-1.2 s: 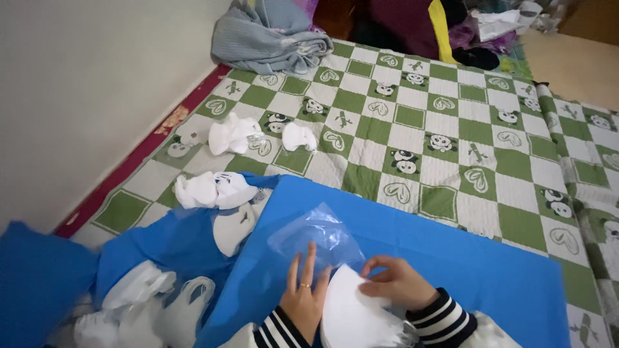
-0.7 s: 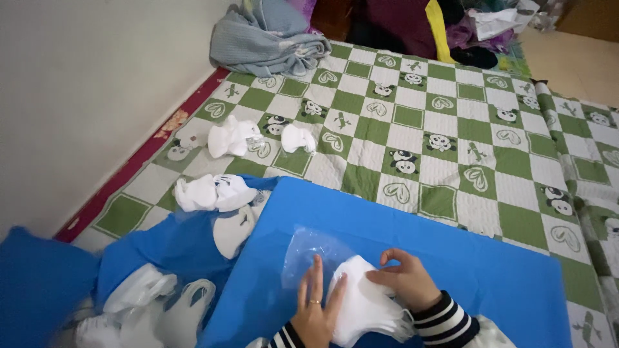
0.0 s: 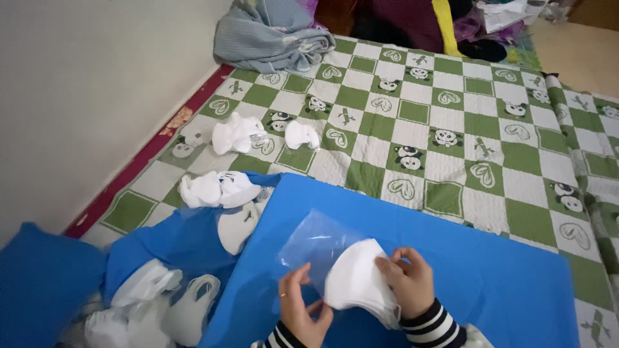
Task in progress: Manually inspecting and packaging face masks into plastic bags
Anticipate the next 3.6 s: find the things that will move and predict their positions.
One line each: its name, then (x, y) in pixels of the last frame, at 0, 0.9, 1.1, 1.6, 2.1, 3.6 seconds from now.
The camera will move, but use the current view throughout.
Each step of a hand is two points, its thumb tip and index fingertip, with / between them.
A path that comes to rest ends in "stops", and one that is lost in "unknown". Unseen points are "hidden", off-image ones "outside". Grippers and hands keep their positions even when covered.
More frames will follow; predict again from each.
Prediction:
stack of white face masks: (360, 280) (366, 295) (371, 309) (366, 325) (352, 322) (367, 314)
clear plastic bag: (314, 247) (320, 289) (321, 296) (331, 316) (346, 313) (372, 304)
right hand: (379, 258)/(395, 265) (386, 270)/(396, 235) (390, 281)/(390, 253) (379, 305)/(384, 284) (372, 305)/(374, 273) (384, 312)/(395, 265)

